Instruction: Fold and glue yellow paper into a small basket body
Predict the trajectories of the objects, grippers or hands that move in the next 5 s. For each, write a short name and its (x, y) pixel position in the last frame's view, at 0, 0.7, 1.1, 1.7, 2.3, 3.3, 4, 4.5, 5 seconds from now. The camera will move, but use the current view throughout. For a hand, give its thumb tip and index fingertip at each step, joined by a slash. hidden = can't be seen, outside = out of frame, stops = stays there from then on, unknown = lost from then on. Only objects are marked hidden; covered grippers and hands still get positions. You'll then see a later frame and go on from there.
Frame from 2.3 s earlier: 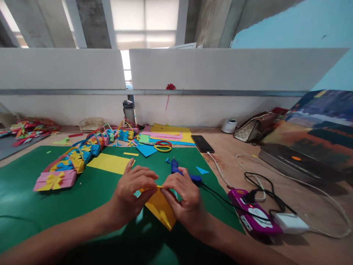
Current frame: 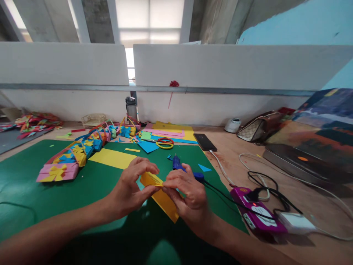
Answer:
folded yellow paper basket body: (162, 197) (163, 199) (162, 200) (161, 200) (161, 200) (161, 199) (136, 162) (137, 175) (130, 173)
left hand: (160, 183)/(159, 177) (161, 185)/(160, 187) (162, 186)/(159, 189) (162, 186)/(160, 188) (157, 185)/(159, 187) (154, 182)/(158, 188) (132, 171)/(139, 176) (147, 196)/(145, 204) (129, 195)/(141, 173)
right hand: (165, 183)/(163, 191) (165, 184)/(163, 192) (164, 185)/(163, 191) (165, 185)/(163, 193) (165, 186)/(164, 195) (167, 184)/(165, 193) (177, 164)/(175, 167) (192, 176)/(183, 170) (186, 167)/(186, 156)

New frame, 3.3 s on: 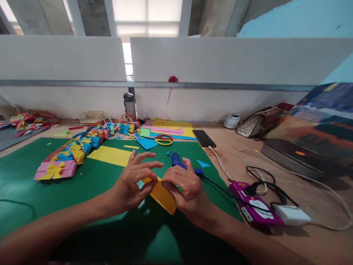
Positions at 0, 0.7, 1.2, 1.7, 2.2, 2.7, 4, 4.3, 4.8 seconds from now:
folded yellow paper basket body: (161, 194) (135, 158) (136, 171) (130, 169) (134, 165) (139, 169) (140, 178) stops
blue hot glue gun: (178, 161) (178, 161) (176, 166) (183, 157) (174, 173) (173, 182) (169, 189) (168, 193) (169, 190)
left hand: (153, 178)/(157, 184) (131, 167)/(138, 171) (147, 192)/(145, 199) (128, 191)/(141, 169) (130, 175)/(140, 168) (133, 171)/(142, 169) (134, 172)/(141, 175) stops
right hand: (166, 179)/(165, 189) (176, 160)/(175, 162) (191, 171)/(183, 166) (186, 163)/(185, 151) (171, 183)/(172, 179) (171, 192)/(165, 176) (176, 193)/(167, 174) (176, 195)/(165, 175) (177, 192)/(167, 173)

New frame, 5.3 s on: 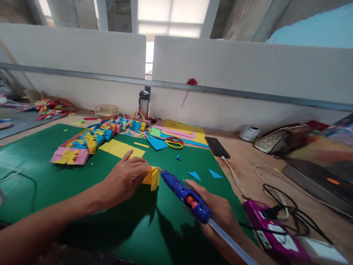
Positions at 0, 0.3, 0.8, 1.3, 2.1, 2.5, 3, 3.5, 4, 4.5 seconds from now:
folded yellow paper basket body: (151, 177) (149, 169) (157, 186) (164, 203) (170, 203) (172, 205) (172, 206) (171, 203) (173, 205) (169, 201)
blue hot glue gun: (186, 196) (185, 193) (194, 164) (189, 170) (198, 167) stops
left hand: (145, 171)/(153, 174) (144, 170)/(151, 169) (144, 175)/(153, 172) (149, 185)/(162, 186) (155, 188)/(168, 189) (164, 182)/(165, 182) (166, 185)/(165, 189) (161, 183)/(166, 187) (162, 185)/(164, 190) (157, 174)/(154, 184)
right hand: (189, 200)/(184, 179) (194, 197)/(186, 177) (210, 170)/(203, 155) (202, 178)/(196, 164) (168, 184)/(167, 189) (167, 181)/(168, 187) (166, 184)/(168, 189) (169, 182)/(169, 188) (170, 182)/(172, 187) (185, 158)/(188, 173)

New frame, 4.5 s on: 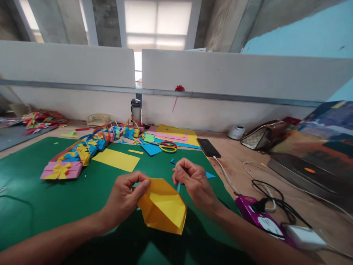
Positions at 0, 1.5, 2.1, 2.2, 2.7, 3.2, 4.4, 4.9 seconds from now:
folded yellow paper basket body: (163, 206) (160, 210) (160, 210) (160, 211) (160, 213) (161, 214) (165, 210) (162, 193)
blue hot glue gun: (180, 168) (203, 154) (186, 161) stops
blue triangular paper scrap: (210, 175) (210, 175) (210, 175) (210, 175) (206, 177) (202, 179) hidden hidden
small blue paper scrap: (173, 161) (173, 161) (173, 161) (173, 161) (173, 161) (173, 161) (173, 162) (165, 157)
left hand: (150, 180)/(148, 190) (157, 179)/(149, 187) (157, 181)/(149, 190) (157, 181)/(150, 190) (158, 183)/(151, 191) (158, 184)/(152, 192) (159, 182)/(153, 190) (154, 169)/(149, 177)
right hand: (174, 163)/(179, 176) (214, 165)/(204, 146) (194, 164)/(192, 157) (200, 167)/(199, 161) (208, 179)/(206, 179) (207, 179)/(205, 181) (175, 162)/(174, 163) (162, 158)/(161, 155)

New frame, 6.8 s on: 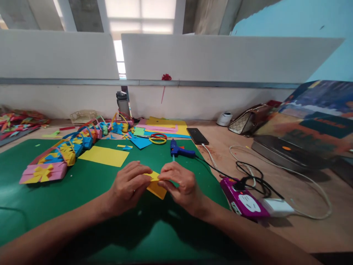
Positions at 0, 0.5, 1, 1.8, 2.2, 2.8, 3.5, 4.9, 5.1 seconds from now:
folded yellow paper basket body: (156, 185) (152, 190) (153, 188) (152, 185) (147, 180) (146, 193) (147, 195) (141, 203) (141, 201)
left hand: (147, 180)/(152, 182) (148, 182)/(152, 188) (149, 181)/(151, 186) (150, 182)/(153, 188) (141, 168)/(140, 173) (143, 158)/(142, 162) (138, 195)/(144, 192) (133, 187)/(129, 191) (133, 185)/(130, 191)
right hand: (159, 181)/(158, 180) (159, 184)/(153, 189) (157, 182)/(154, 183) (159, 183)/(155, 187) (172, 168)/(167, 174) (164, 176)/(164, 182) (161, 184)/(173, 192) unknown

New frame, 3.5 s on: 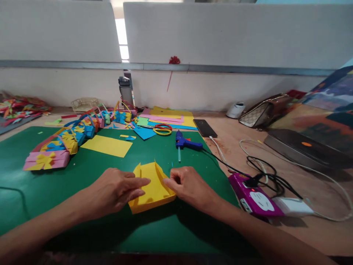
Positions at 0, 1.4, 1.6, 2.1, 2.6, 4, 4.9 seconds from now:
folded yellow paper basket body: (152, 188) (145, 196) (145, 194) (148, 190) stops
blue hot glue gun: (183, 141) hidden (183, 134) (176, 152) (167, 157) (152, 159) (152, 162)
left hand: (142, 189)/(149, 185) (137, 179)/(133, 183) (137, 178)/(133, 183) (137, 175)/(133, 178) (134, 175)/(131, 176) stops

